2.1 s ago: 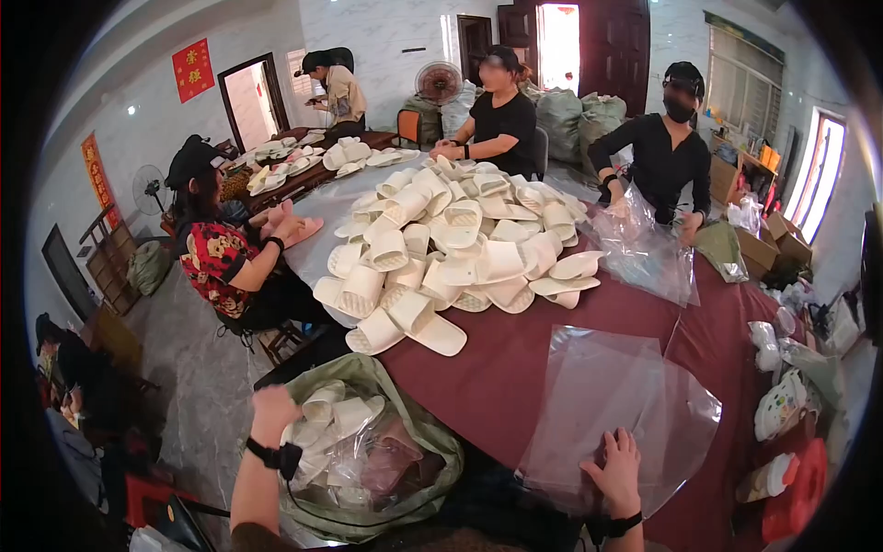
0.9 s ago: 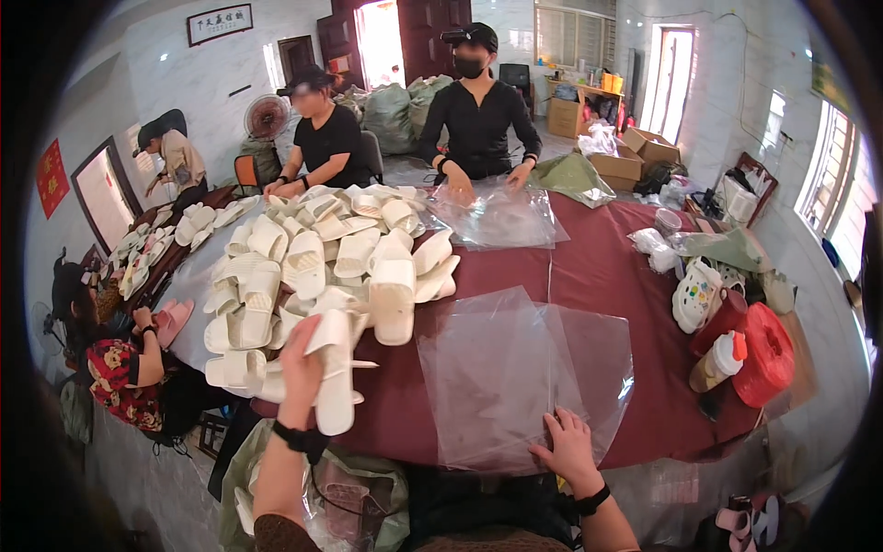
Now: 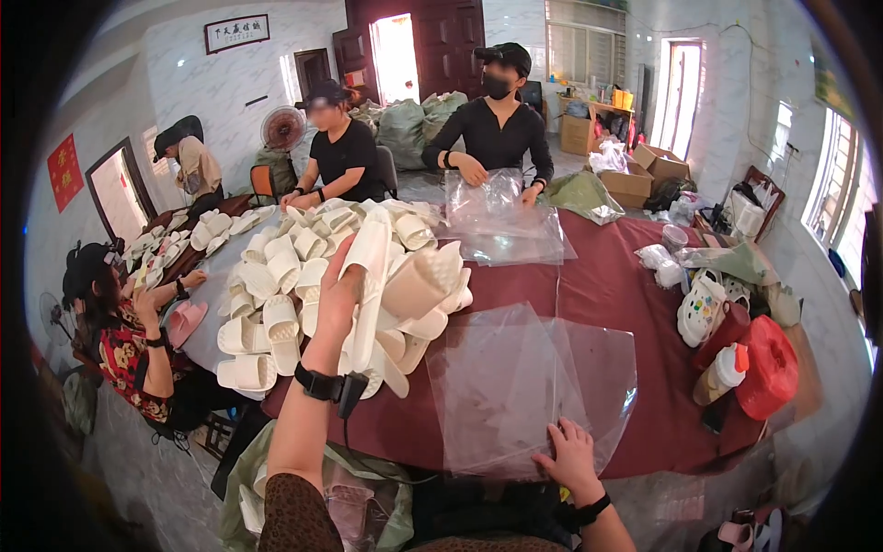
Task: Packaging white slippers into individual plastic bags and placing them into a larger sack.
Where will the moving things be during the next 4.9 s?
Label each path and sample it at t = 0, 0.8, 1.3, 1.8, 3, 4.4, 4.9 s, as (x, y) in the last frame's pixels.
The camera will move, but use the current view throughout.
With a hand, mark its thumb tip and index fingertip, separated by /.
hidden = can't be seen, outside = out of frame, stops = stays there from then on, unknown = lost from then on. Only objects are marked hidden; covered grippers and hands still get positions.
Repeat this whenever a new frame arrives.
white slipper: (366, 283) (499, 390) (507, 401) (565, 411) (612, 461) (526, 452) (523, 410)
white slipper: (411, 287) (554, 395) (556, 388) (601, 389) (640, 436) (565, 416) (564, 393)
clear plastic bag: (497, 391) (497, 391) (497, 391) (497, 391) (512, 369) (523, 381) (543, 388)
left hand: (356, 268)/(355, 242) (492, 378)/(488, 348) (507, 431)/(481, 387) (520, 433)/(500, 386) (504, 442)/(504, 431) (535, 442)/(535, 438) (540, 452)/(551, 443)
right hand: (536, 457)/(553, 427) (561, 402)/(562, 388) (522, 406)/(545, 387) (591, 407)/(598, 409) (633, 450)/(633, 434) (546, 448)/(554, 444) (544, 414)/(550, 412)

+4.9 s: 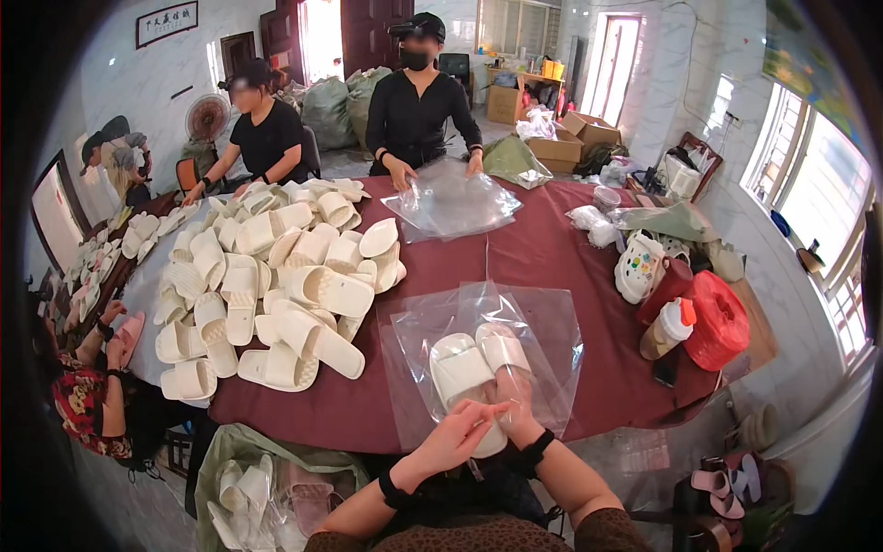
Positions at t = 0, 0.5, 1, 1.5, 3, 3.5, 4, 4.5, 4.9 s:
white slipper: (464, 384) (447, 352) (447, 355) (447, 355) (439, 359) (438, 364) (444, 366) (471, 354) (426, 381)
white slipper: (504, 362) (492, 343) (491, 345) (491, 345) (488, 352) (483, 356) (490, 358) (507, 336) (457, 330)
clear plastic bag: (476, 362) (460, 358) (470, 361) (468, 365) (454, 355) (458, 355) (467, 356) (484, 347) (429, 354)
left hand: (488, 425)/(498, 415) (455, 427)/(457, 412) (405, 432)/(419, 406) (421, 444)/(428, 434) (466, 420)/(467, 387) (436, 407)/(423, 384) (431, 382)/(419, 371) (478, 383)/(474, 369) (449, 422)/(441, 385)
right hand: (487, 384)/(493, 382) (462, 373)/(474, 349) (552, 413)/(543, 394) (556, 410)/(539, 400) (470, 416)/(465, 397) (502, 395)/(504, 380) (503, 396)/(507, 382) (507, 394)/(509, 377) (494, 421)/(481, 404)

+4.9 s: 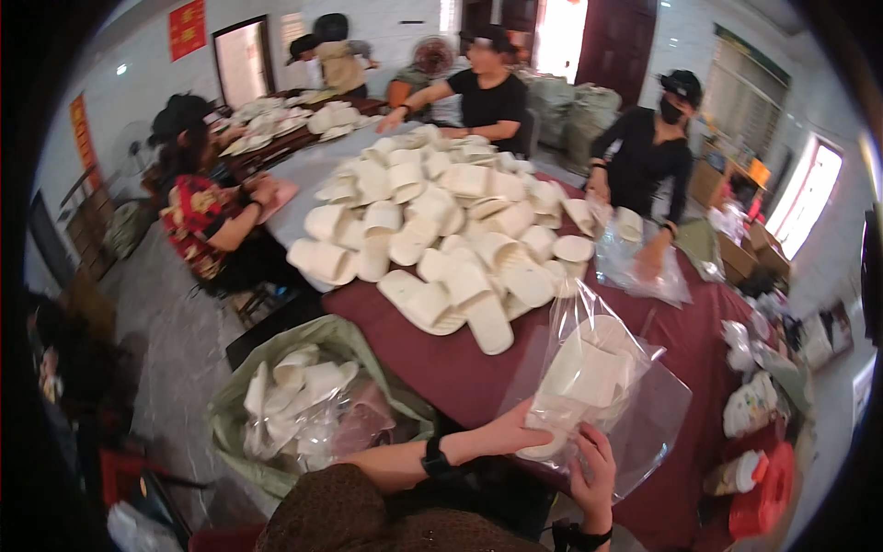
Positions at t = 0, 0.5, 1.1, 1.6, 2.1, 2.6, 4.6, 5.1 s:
white slipper: (568, 393) (265, 382) (295, 382) (295, 382) (295, 382) hidden hidden hidden
white slipper: (613, 366) (311, 404) (332, 394) (332, 394) (332, 394) hidden hidden hidden
clear plastic bag: (586, 373) (284, 388) (314, 391) (314, 391) (314, 391) hidden hidden hidden
white slipper: (476, 304) (476, 304) (476, 304) (478, 306) (590, 377) (587, 420) (630, 472) (622, 488)
white slipper: hidden hidden hidden (444, 275) (601, 401) (579, 447) (658, 477) (650, 489)
left hand: (547, 438)/(561, 403) (259, 412)/(260, 399) (328, 381)/(318, 338) (468, 295)/(472, 260) (585, 348)/(617, 312) (590, 404)/(630, 380) (543, 445)/(552, 424) (545, 440)/(546, 429)
right hand: (578, 459)/(581, 439) (566, 439)/(567, 429) (559, 446)/(564, 436) (542, 456)/(555, 437) (581, 437)/(602, 421) (604, 433)/(605, 426) (650, 476)/(657, 468) (638, 492)/(643, 484)

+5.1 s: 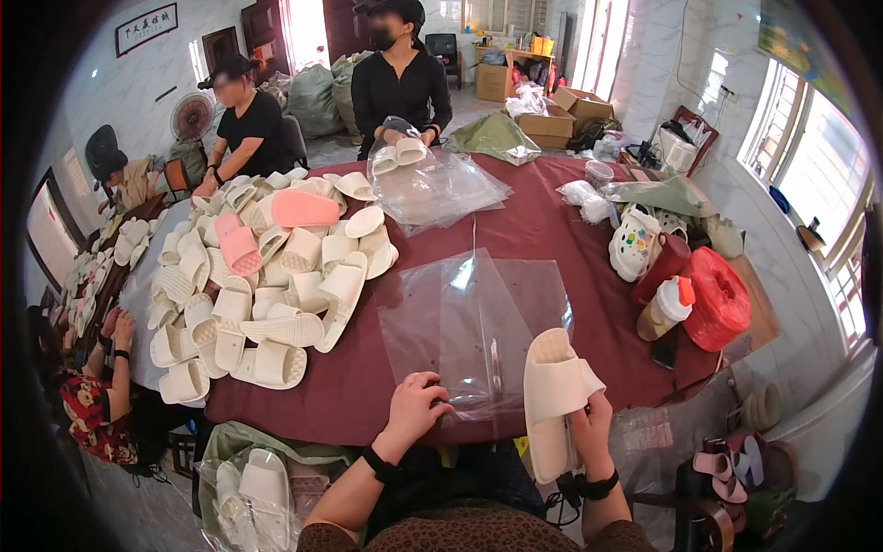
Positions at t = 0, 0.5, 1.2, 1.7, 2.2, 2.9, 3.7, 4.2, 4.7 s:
white slipper: (553, 403) (544, 410) (501, 444) (489, 444) (484, 411) (460, 358) (429, 332) (429, 332) (429, 357)
white slipper: (582, 386) (573, 384) (530, 406) (531, 410) (528, 387) (511, 353) (474, 334) (476, 335) (477, 354)
clear plastic bag: (453, 338) (456, 338) (478, 337) (466, 330) (462, 334) (478, 336) (454, 353) stops
left hand: (450, 407)/(444, 398) (442, 392)/(440, 391) (457, 392)/(454, 390) (459, 383)/(454, 382) (478, 398)/(483, 388) (482, 416)/(497, 401) (429, 426)/(431, 408) (391, 427)/(392, 399) (384, 406)/(385, 407)
right hand: (571, 396)/(572, 385) (564, 404)/(565, 394) (528, 430)/(526, 410) (510, 443)/(517, 426) (503, 414)/(516, 406) (482, 371)/(491, 372) (449, 403)/(451, 372) (541, 407)/(530, 397) (527, 387)/(527, 391)

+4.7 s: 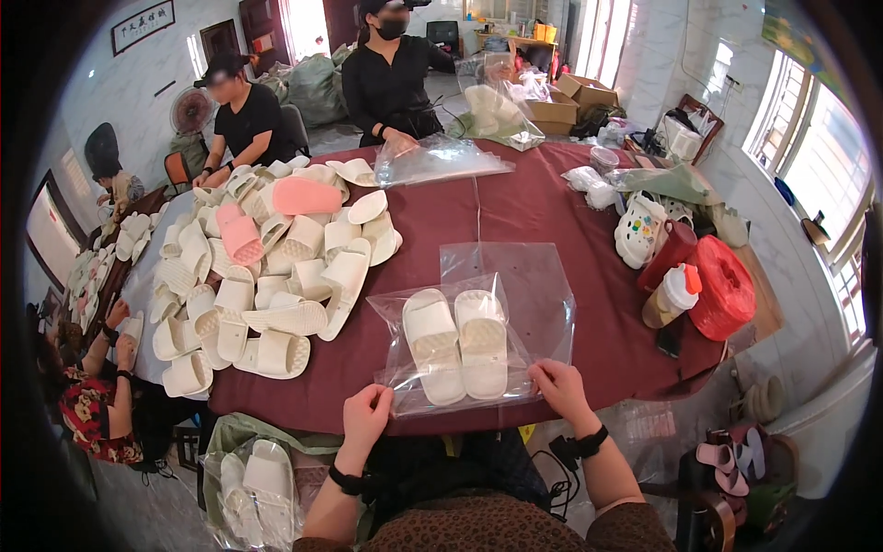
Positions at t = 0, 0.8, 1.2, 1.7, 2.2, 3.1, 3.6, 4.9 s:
white slipper: (433, 345) (432, 329) (432, 334) (436, 342) (414, 330) (228, 507) (236, 493) (236, 493)
white slipper: (481, 342) (482, 329) (480, 333) (485, 340) (480, 334) (274, 496) (277, 487) (277, 487)
clear plastic bag: (455, 345) (451, 335) (448, 335) (451, 341) (448, 333) (247, 506) (253, 488) (253, 488)
white slipper: (284, 317) (284, 317) (284, 317) (284, 317) (284, 317) (284, 317) (284, 317) (418, 324)
white slipper: (270, 353) (270, 353) (270, 353) (270, 353) (270, 353) (270, 353) (270, 353) (451, 364)
left hand: (389, 395)/(390, 397) (446, 405)/(448, 375) (444, 407)/(437, 372) (434, 376)/(402, 352) (413, 376)/(403, 349) (270, 527)/(196, 503) (286, 514)/(227, 469) (423, 346)/(401, 303)
right hand: (533, 375)/(532, 379) (453, 394)/(448, 379) (490, 369)/(504, 349) (492, 366)/(522, 336) (488, 364)/(510, 336) (374, 442)/(358, 422) (461, 376)/(458, 359) (470, 367)/(475, 338)

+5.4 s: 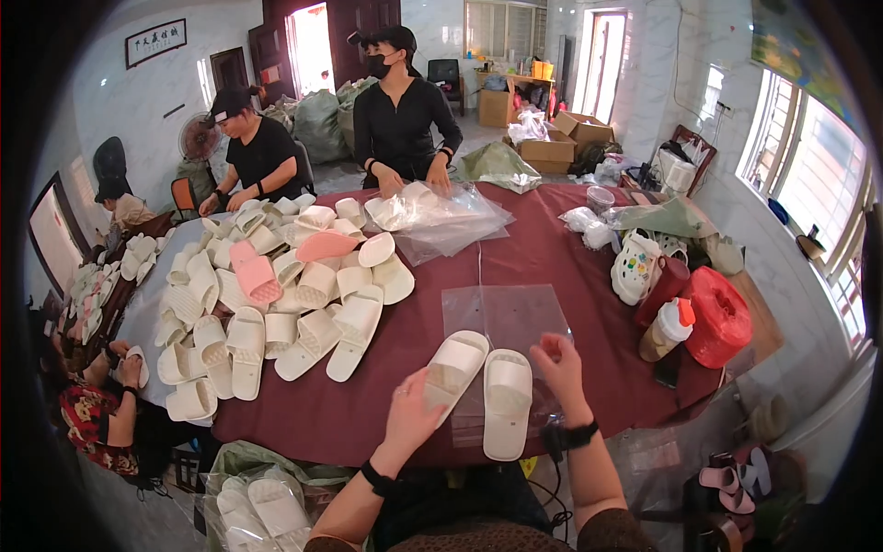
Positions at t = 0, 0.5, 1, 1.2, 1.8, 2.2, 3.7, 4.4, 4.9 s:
white slipper: (450, 375) (459, 385) (474, 386) (481, 382) (579, 382) (545, 406) (543, 403) (556, 432) (494, 480)
white slipper: (506, 403) (512, 389) (520, 373) (521, 370) (595, 361) (570, 382) (571, 381) (575, 404) (517, 439)
clear plastic bag: (508, 338) (508, 338) (508, 338) (508, 338) (508, 338) (522, 363) (437, 379) (462, 369) (463, 360)
left hand: (448, 409)/(425, 367) (444, 410)/(434, 392) (469, 420)/(466, 401) (480, 423)/(475, 398) (508, 436)/(502, 407) (511, 422)/(523, 399) (470, 447)/(461, 412) (458, 431)/(456, 421) (458, 406)/(454, 403)
right hand: (532, 350)/(545, 336) (534, 387)/(541, 374) (490, 383)/(507, 380) (499, 371)/(510, 376) (593, 372)/(586, 364) (581, 375)/(569, 367) (566, 390)/(566, 378) (574, 412)/(570, 400) (520, 464)/(519, 453)

